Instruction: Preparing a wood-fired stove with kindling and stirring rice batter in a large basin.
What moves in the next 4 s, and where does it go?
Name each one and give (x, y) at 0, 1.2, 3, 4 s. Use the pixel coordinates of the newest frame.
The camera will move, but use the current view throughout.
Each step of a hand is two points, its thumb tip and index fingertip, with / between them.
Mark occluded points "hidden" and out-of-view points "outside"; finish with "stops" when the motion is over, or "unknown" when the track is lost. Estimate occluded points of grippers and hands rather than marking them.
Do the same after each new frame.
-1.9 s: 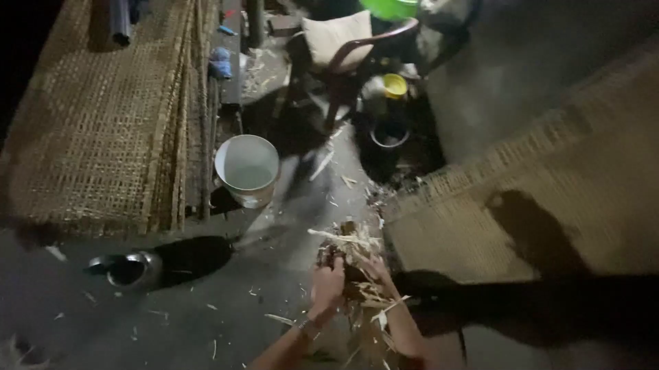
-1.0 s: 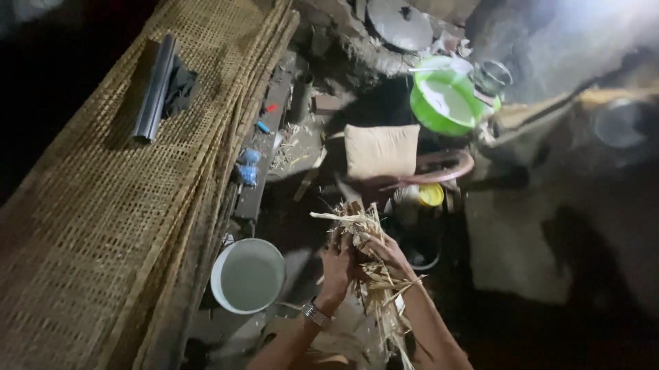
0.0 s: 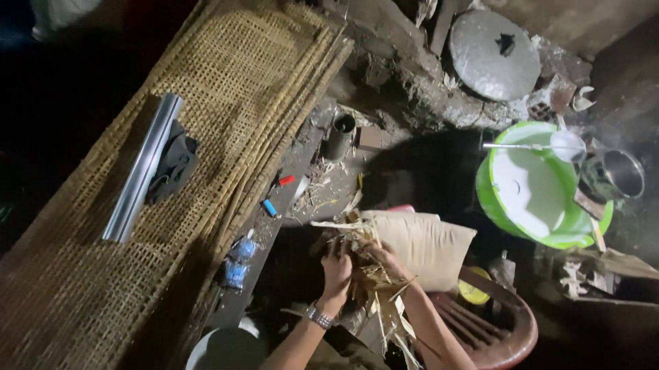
bundle of dry kindling strips: (373, 272) (394, 92) (386, 7) outside
left hand: (354, 254)/(349, 237) (384, 68)/(384, 68) outside outside
right hand: (369, 244)/(364, 239) (396, 84)/(391, 89) (390, 39)/(392, 40) (404, 41)/(403, 42)

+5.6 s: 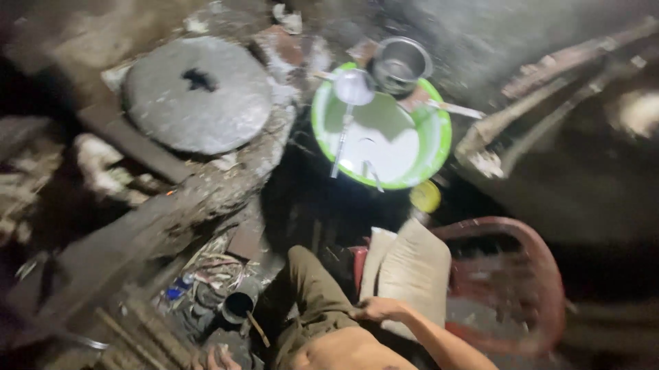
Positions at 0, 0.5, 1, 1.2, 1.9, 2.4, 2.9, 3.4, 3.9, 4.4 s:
batter-coated metal ladle with flat handle: (373, 175) (373, 175) (373, 175) (373, 175) (373, 175) (383, 170) (387, 158) (380, 121) (375, 115) (385, 144)
left hand: (219, 351)/(213, 353) (270, 349)/(262, 353) (338, 312)/(329, 313) (336, 289)/(328, 284) unknown

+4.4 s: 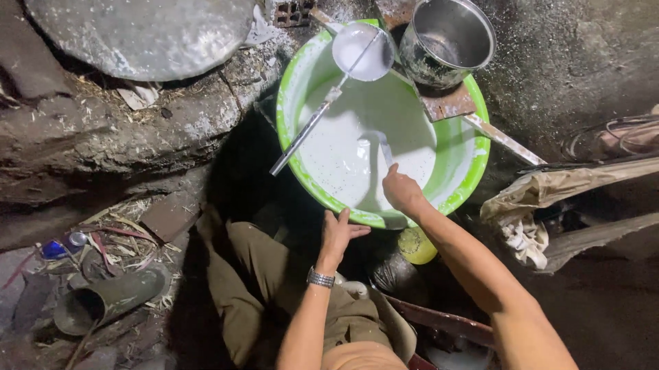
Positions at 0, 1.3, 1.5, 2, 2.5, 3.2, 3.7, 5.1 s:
batter-coated metal ladle with flat handle: (385, 151) (411, 114) (407, 104) (406, 124) (409, 173) (396, 181) (418, 115) (393, 200)
left hand: (344, 209)/(331, 210) (342, 209)/(329, 211) (341, 207)/(328, 210) (342, 209)/(329, 212) (344, 209)/(331, 209) (345, 210)/(331, 209) (363, 218)/(350, 222) (373, 215)/(367, 225)
right hand: (394, 192)/(397, 170) (412, 149)/(415, 139) (406, 143)/(407, 140) (408, 163)/(412, 155) (420, 208)/(420, 185) (420, 209)/(411, 193) (418, 150)/(423, 139) (412, 227)/(406, 219)

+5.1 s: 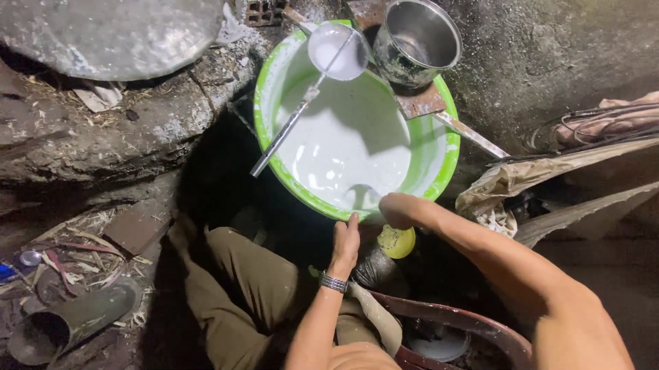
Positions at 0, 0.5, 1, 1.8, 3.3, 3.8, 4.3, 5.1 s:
batter-coated metal ladle with flat handle: (374, 195) (398, 118) (397, 137) (376, 196) (401, 151) (380, 187) (369, 123) (363, 116)
right hand: (393, 220)/(387, 213) (399, 157)/(404, 142) (398, 175)/(403, 154) (395, 227)/(383, 212) (392, 179)/(401, 168) (399, 207)/(395, 203) (378, 159)/(377, 141) (368, 155)/(369, 131)

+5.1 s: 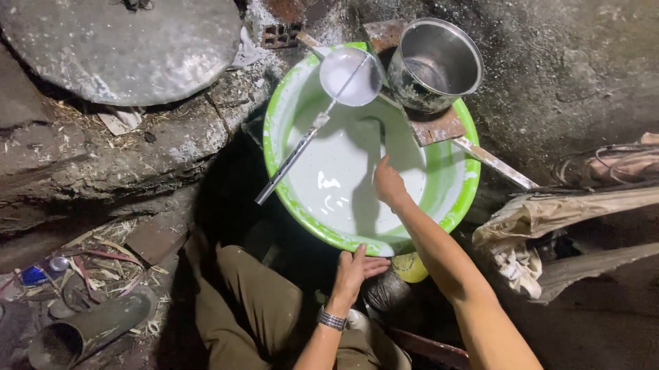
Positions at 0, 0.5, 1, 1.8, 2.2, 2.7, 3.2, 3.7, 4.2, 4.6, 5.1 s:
batter-coated metal ladle with flat handle: (382, 142) (369, 189) (379, 222) (390, 126) (374, 118) (357, 160) (351, 206) (400, 203) (383, 151) (370, 119) (327, 159)
left hand: (364, 244)/(367, 249) (368, 243)/(365, 252) (372, 242)/(369, 252) (368, 246)/(369, 250) (363, 243)/(363, 250) (366, 242)/(361, 251) (365, 245)/(360, 247) (370, 245)/(368, 250) (365, 245)/(352, 249) (345, 238)/(338, 242) (352, 236)/(332, 240)
right hand: (386, 182)/(389, 157) (386, 233)/(380, 206) (408, 250)/(399, 236) (390, 161)/(394, 144) (370, 150)/(374, 140) (364, 199)/(365, 176) (377, 239)/(367, 219) (427, 232)/(424, 225) (392, 189)/(393, 168) (367, 148)/(365, 146) (334, 190)/(334, 180)

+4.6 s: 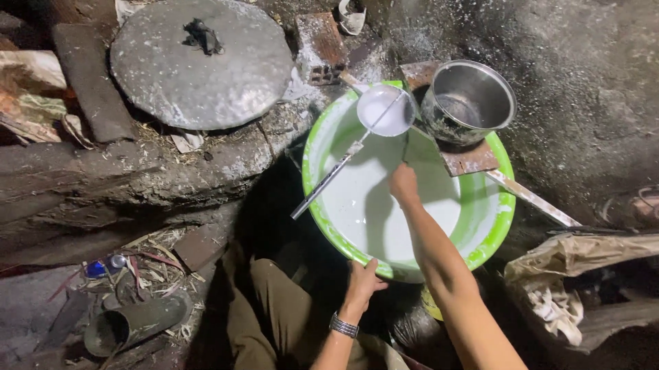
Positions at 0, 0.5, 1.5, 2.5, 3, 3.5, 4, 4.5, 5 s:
batter-coated metal ladle with flat handle: (405, 149) (361, 183) (405, 245) (377, 154) (373, 222) (440, 233) (420, 176) (386, 151) (391, 187)
right hand: (400, 177)/(399, 175) (365, 213)/(366, 204) (434, 274)/(424, 260) (382, 188)/(385, 173) (405, 254)/(395, 237) (472, 261)/(462, 247) (431, 214)/(431, 195) (394, 180)/(397, 165) (408, 226)/(405, 206)

